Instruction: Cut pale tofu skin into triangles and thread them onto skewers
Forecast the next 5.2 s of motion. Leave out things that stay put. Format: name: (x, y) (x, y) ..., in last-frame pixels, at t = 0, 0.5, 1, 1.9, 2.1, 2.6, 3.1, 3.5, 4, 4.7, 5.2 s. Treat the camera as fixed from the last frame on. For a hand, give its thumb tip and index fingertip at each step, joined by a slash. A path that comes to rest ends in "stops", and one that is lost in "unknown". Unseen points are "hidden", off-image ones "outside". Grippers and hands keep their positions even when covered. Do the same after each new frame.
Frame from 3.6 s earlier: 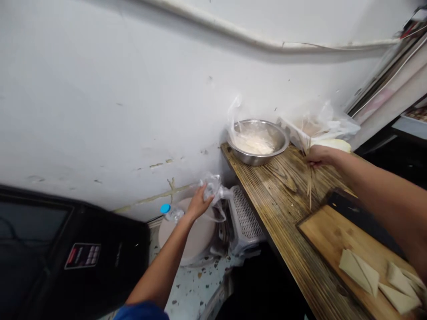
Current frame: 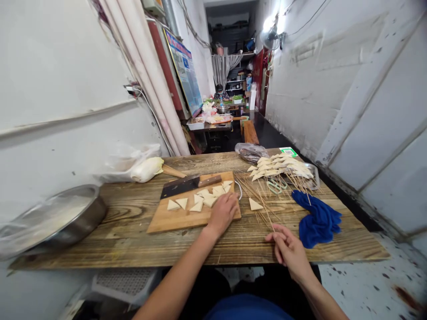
bamboo skewer: (271, 224) (277, 220) (257, 234) (248, 240) (256, 241) (259, 237) (256, 237) (246, 238) (241, 237) (241, 236) (241, 242)
pale tofu skin triangle: (255, 205) (264, 204) (228, 210) (225, 209) (225, 209) (228, 208) (226, 208) (216, 204) (217, 205) (220, 206) (226, 212)
left hand: (237, 206)/(238, 197) (263, 202)/(265, 205) (227, 207)/(228, 206) (220, 215)/(221, 205) (225, 212)/(222, 207) (227, 212)/(227, 207) (227, 213)/(228, 196) (214, 201)/(214, 199) (215, 203)/(216, 201) (218, 203)/(220, 202) (225, 207)/(227, 208)
right hand: (274, 232)/(273, 227) (281, 232)/(278, 227) (267, 248)/(260, 239) (258, 256)/(250, 244) (264, 257)/(257, 245) (265, 249)/(260, 241) (260, 249)/(255, 240) (254, 255)/(247, 242) (252, 254)/(245, 243) (251, 254)/(245, 243) (247, 254)/(241, 244)

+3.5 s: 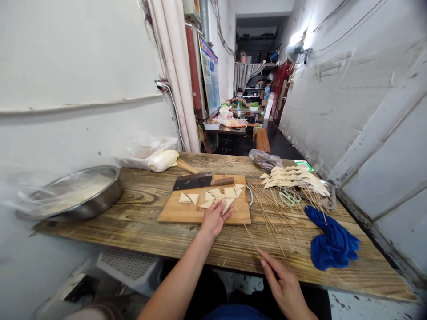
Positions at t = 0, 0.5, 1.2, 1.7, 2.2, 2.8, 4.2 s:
bamboo skewer: (256, 245) (250, 243) (250, 242) (251, 248) (253, 242) (253, 242) (246, 242)
pale tofu skin triangle: (228, 204) (228, 206) (231, 208) (239, 214) (244, 215) (246, 217) (245, 240)
left hand: (226, 202)/(226, 199) (226, 203)/(227, 202) (229, 205)/(231, 204) (238, 209)/(240, 210) (244, 211)/(246, 212) (247, 213)/(249, 214) (226, 208)/(223, 205)
right hand: (263, 264)/(256, 249) (260, 263)/(253, 250) (260, 263)/(253, 250) (257, 261)/(250, 250) (259, 265)/(250, 248) (257, 263)/(251, 247) (252, 253)/(244, 253)

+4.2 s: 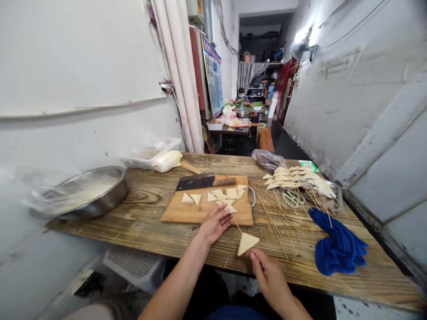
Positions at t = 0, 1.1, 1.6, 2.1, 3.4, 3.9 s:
pale tofu skin triangle: (230, 209) (235, 208) (236, 208) (236, 208) (238, 211) (240, 212)
left hand: (228, 210)/(225, 207) (232, 209)/(232, 205) (232, 210)/(232, 206) (233, 206)/(234, 208) (236, 209)/(238, 207) (238, 210)/(240, 208)

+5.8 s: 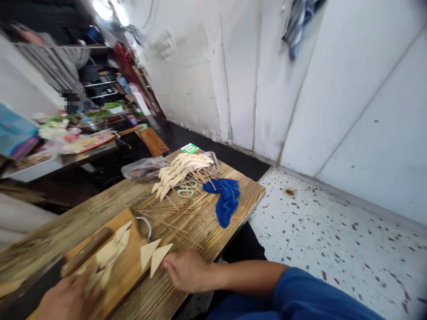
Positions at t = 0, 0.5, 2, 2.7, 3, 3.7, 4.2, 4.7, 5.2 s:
bamboo skewer: (162, 260) (158, 264) (130, 308) (126, 309) (127, 304) (117, 298) (159, 182) (162, 189) (162, 189)
pale tofu skin triangle: (159, 257) (157, 259) (147, 288) (144, 287) (143, 284) (125, 276) (158, 183) (162, 184) hidden
pale tofu skin triangle: (148, 252) (146, 255) (130, 290) (127, 288) (126, 284) (106, 278) (154, 178) (157, 180) hidden
pale tofu skin triangle: hidden hidden (109, 277) (113, 278) (110, 280) (86, 277) (151, 172) (150, 177) hidden
right hand: (166, 269)/(165, 270) (166, 270)/(163, 276) (159, 291)/(158, 300) (156, 293)/(153, 293) (155, 289)/(153, 288) (158, 280)/(158, 283) (171, 180)/(173, 181) (169, 222)/(173, 220) (158, 230)/(162, 231)

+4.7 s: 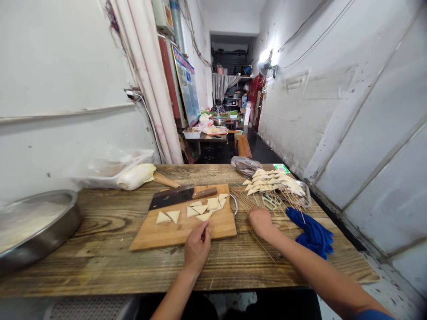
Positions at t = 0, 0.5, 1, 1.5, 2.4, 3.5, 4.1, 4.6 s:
bamboo skewer: hidden (260, 226) (248, 235) (248, 256) (231, 263) (234, 264) stops
pale tofu skin triangle: (204, 217) (208, 216) (206, 222) (205, 222) (202, 222) (206, 220) (211, 225) (212, 225)
left hand: (208, 230)/(211, 222) (209, 220)/(206, 213) (200, 222)/(203, 216) (210, 222)/(204, 221) (203, 219)/(198, 216) (203, 219)/(204, 217) (211, 221)/(210, 221) (211, 219)/(213, 219)
right hand: (252, 217)/(254, 217) (253, 217)/(252, 220) (245, 230)/(244, 233) (243, 229)/(245, 231) (220, 248)/(218, 249) (221, 247)/(216, 248) (221, 247)/(215, 245) (225, 248)/(219, 243)

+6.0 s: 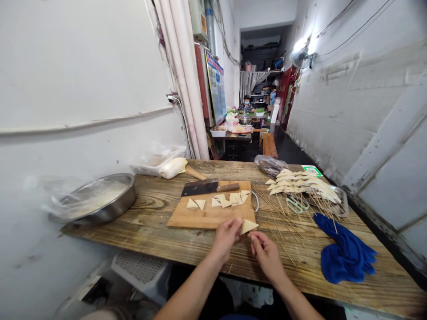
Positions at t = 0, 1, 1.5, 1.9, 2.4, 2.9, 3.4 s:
bamboo skewer: (258, 246) (255, 245) (251, 255) (251, 254) (251, 252) (254, 251) (254, 254)
pale tofu skin triangle: (248, 227) (247, 228) (242, 240) (243, 240) stops
left hand: (240, 217)/(242, 216) (223, 208)/(224, 205) (221, 208)/(221, 206) (218, 207)/(218, 206) (218, 207)/(220, 203) (219, 204)/(220, 199) (218, 206)/(224, 203)
right hand: (251, 236)/(247, 238) (251, 236)/(247, 239) (247, 248)/(244, 254) (247, 247)/(244, 253) (248, 247)/(244, 252) (251, 247)/(247, 252) (250, 250)/(246, 254)

